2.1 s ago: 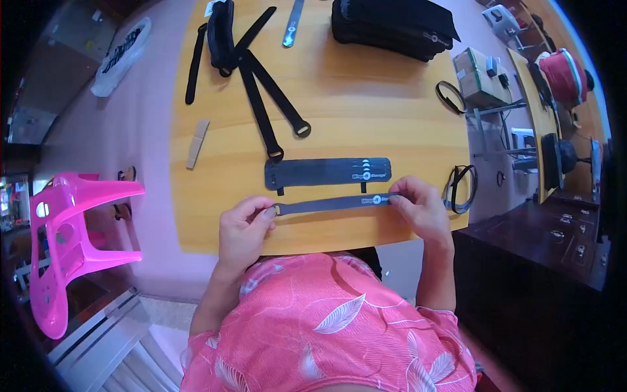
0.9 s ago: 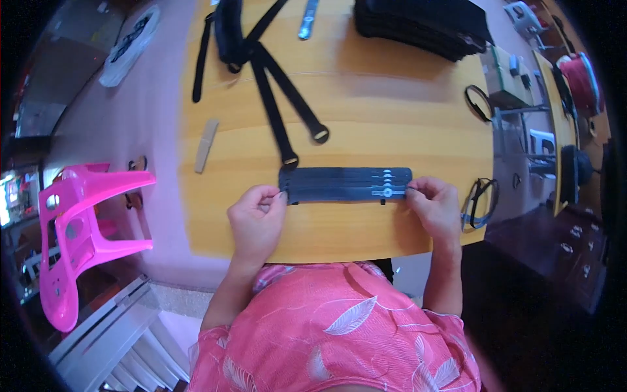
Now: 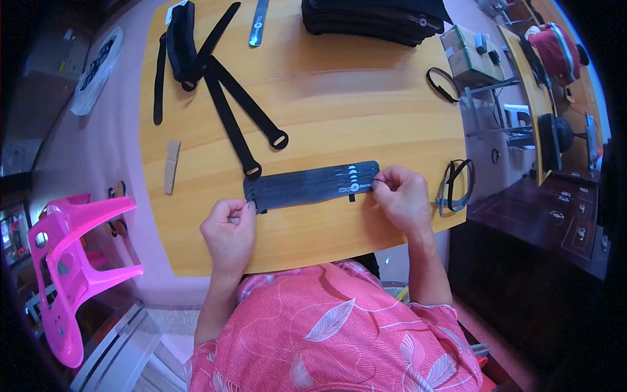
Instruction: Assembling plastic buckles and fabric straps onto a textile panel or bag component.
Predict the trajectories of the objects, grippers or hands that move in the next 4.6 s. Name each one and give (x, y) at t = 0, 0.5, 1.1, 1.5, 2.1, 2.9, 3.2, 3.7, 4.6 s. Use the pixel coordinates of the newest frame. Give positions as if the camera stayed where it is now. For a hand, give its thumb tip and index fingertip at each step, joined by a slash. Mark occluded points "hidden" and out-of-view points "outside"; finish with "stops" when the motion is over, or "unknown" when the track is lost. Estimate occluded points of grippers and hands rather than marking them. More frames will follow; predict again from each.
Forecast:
black strap with white logo: (247, 103) (247, 103) (247, 103) (247, 103) (247, 103) (249, 92) (272, 73) (461, 94) (295, 258)
left hand: (250, 205)/(247, 206) (254, 205)/(251, 207) (248, 202)/(244, 205) (275, 231)/(268, 204) (271, 239)/(263, 211) (244, 107)/(221, 80) (243, 108)/(224, 80) (243, 113)/(221, 84) (253, 262)/(246, 238)
right hand: (379, 184)/(378, 183) (382, 183)/(381, 183) (375, 181)/(387, 170) (296, 229)/(296, 201) (364, 211)/(373, 179) (301, 129)/(300, 126) (336, 92)/(333, 88) (506, 157)/(503, 148) (349, 262)/(345, 257)

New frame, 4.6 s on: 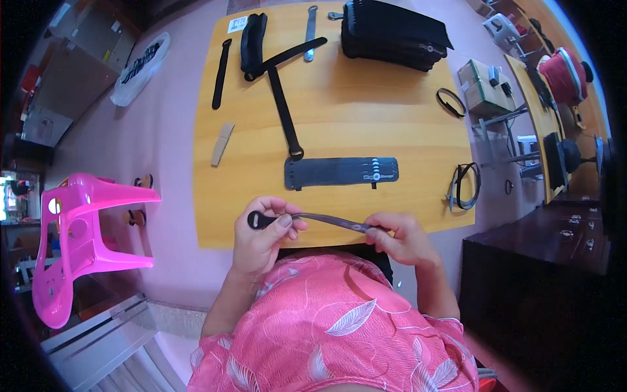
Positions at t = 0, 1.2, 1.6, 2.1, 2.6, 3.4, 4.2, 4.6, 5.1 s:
black strap with white logo: (325, 219) (341, 180) (344, 173) (345, 174) (346, 174) (349, 171) (342, 178) (332, 175) (332, 175)
left hand: (288, 220)/(283, 202) (287, 193)/(288, 193) (287, 191)/(285, 191) (287, 191)/(286, 192) (282, 192)/(281, 192) (284, 191)/(282, 192) (285, 188)/(279, 190) (300, 202)/(296, 187) (323, 225)/(309, 185)
right hand: (370, 236)/(366, 232) (401, 183)/(399, 188) (401, 182)/(400, 186) (399, 183)/(400, 187) (397, 183)/(397, 185) (397, 183)/(396, 185) (399, 180)/(401, 181) (390, 182)/(394, 168) (370, 205)/(387, 170)

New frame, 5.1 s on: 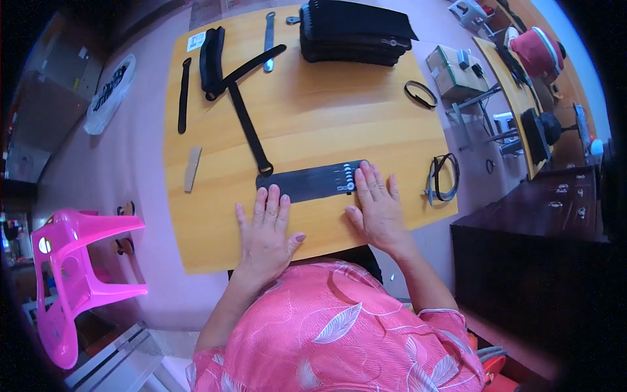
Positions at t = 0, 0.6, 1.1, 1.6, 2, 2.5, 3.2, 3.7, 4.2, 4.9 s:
black strap with white logo: (246, 125) (246, 125) (242, 115) (356, 122) (328, 170) (316, 222) (318, 201) stops
left hand: (302, 236)/(283, 199) (236, 170)/(228, 153) (221, 91)/(222, 89) (228, 103)/(225, 91) (303, 219)/(303, 211) (264, 236)/(263, 230) (264, 216)/(259, 207) stops
right hand: (347, 210)/(361, 173) (278, 185)/(280, 162) (271, 148)/(271, 145) (377, 167)/(369, 160) (323, 202)/(320, 190) (374, 200)/(368, 195) (375, 186)/(375, 188) stops

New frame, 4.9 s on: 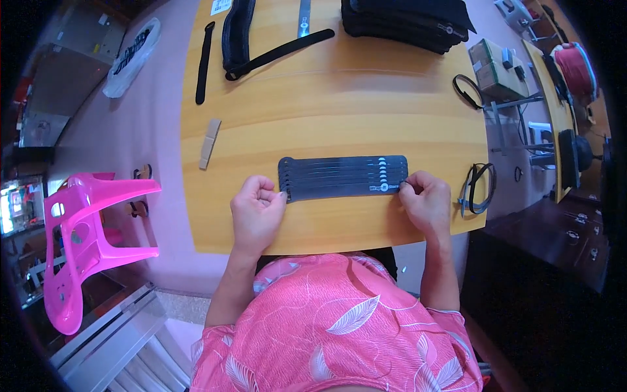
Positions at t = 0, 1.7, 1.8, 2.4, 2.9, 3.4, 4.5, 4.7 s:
black strap with white logo: (278, 52) (278, 52) (278, 52) (278, 52) (278, 52) (278, 52) (349, 155) (329, 206)
left hand: (282, 196)/(273, 191) (283, 195)/(274, 189) (283, 196)/(274, 189) (275, 190)/(256, 178) (340, 213)/(317, 163) (319, 196)/(300, 155) (257, 49)/(231, 26) (302, 188)/(312, 187)
right hand: (407, 186)/(407, 187) (407, 185)/(407, 186) (407, 185)/(407, 186) (394, 183)/(402, 170) (357, 208)/(379, 167) (382, 185)/(397, 153) (366, 176)/(369, 171) (354, 213)/(347, 198)

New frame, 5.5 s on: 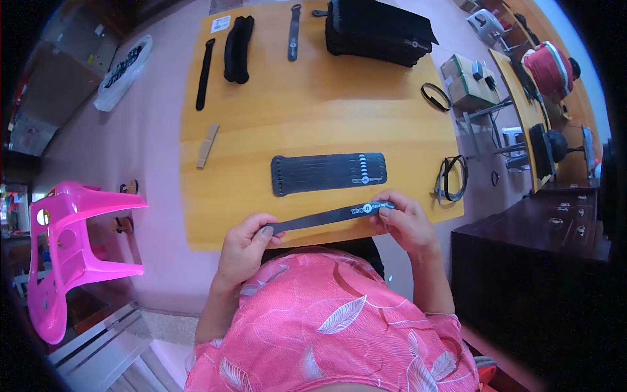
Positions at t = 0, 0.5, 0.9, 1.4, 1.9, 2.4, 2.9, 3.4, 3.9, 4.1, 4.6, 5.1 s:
black strap with white logo: (328, 217) (329, 202) (330, 195) (331, 192) stops
left hand: (273, 232)/(276, 225) (274, 211)/(272, 206) (275, 204)/(275, 204) (275, 201)/(274, 202) (272, 201)/(271, 202) (275, 198)/(271, 200) (275, 198)/(272, 200) (270, 199)/(269, 200) (269, 199)/(268, 201) (273, 197)/(271, 200) (273, 196)/(272, 198) (278, 189)/(267, 171)
right hand: (381, 210)/(372, 209) (387, 196)/(384, 194) (389, 190)/(386, 191) (387, 185)/(387, 189) (385, 184)/(387, 189) (386, 183)/(388, 187) (388, 184)/(390, 188) (383, 186)/(385, 190) (382, 183)/(386, 187) (384, 183)/(387, 187) (384, 181)/(388, 186) (346, 178)/(352, 161)

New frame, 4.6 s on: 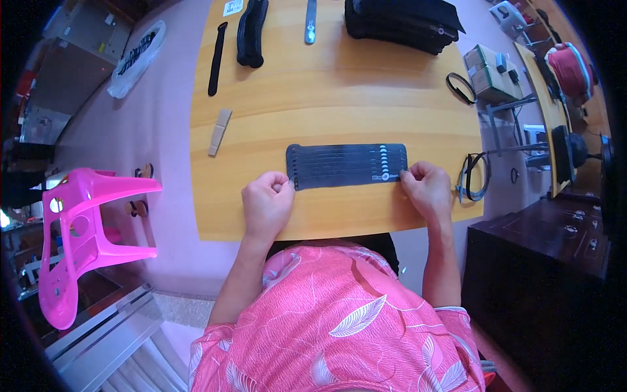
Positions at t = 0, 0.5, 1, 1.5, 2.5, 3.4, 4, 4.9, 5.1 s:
black strap with white logo: (216, 59) (216, 59) (216, 59) (216, 55) (310, 288) (337, 206) (347, 192) stops
left hand: (287, 184)/(287, 186) (292, 179)/(282, 158) (332, 197)/(313, 153) (223, 87)/(211, 75) (300, 250)/(300, 242) (283, 214)/(289, 209) (286, 199)/(288, 193) stops
right hand: (405, 173)/(408, 179) (366, 170)/(373, 151) (371, 165)/(380, 130) (452, 144)/(427, 124) (299, 214)/(298, 225) (400, 203)/(397, 203) (409, 188)/(408, 192) (410, 182)/(410, 187) (408, 183)/(407, 187)

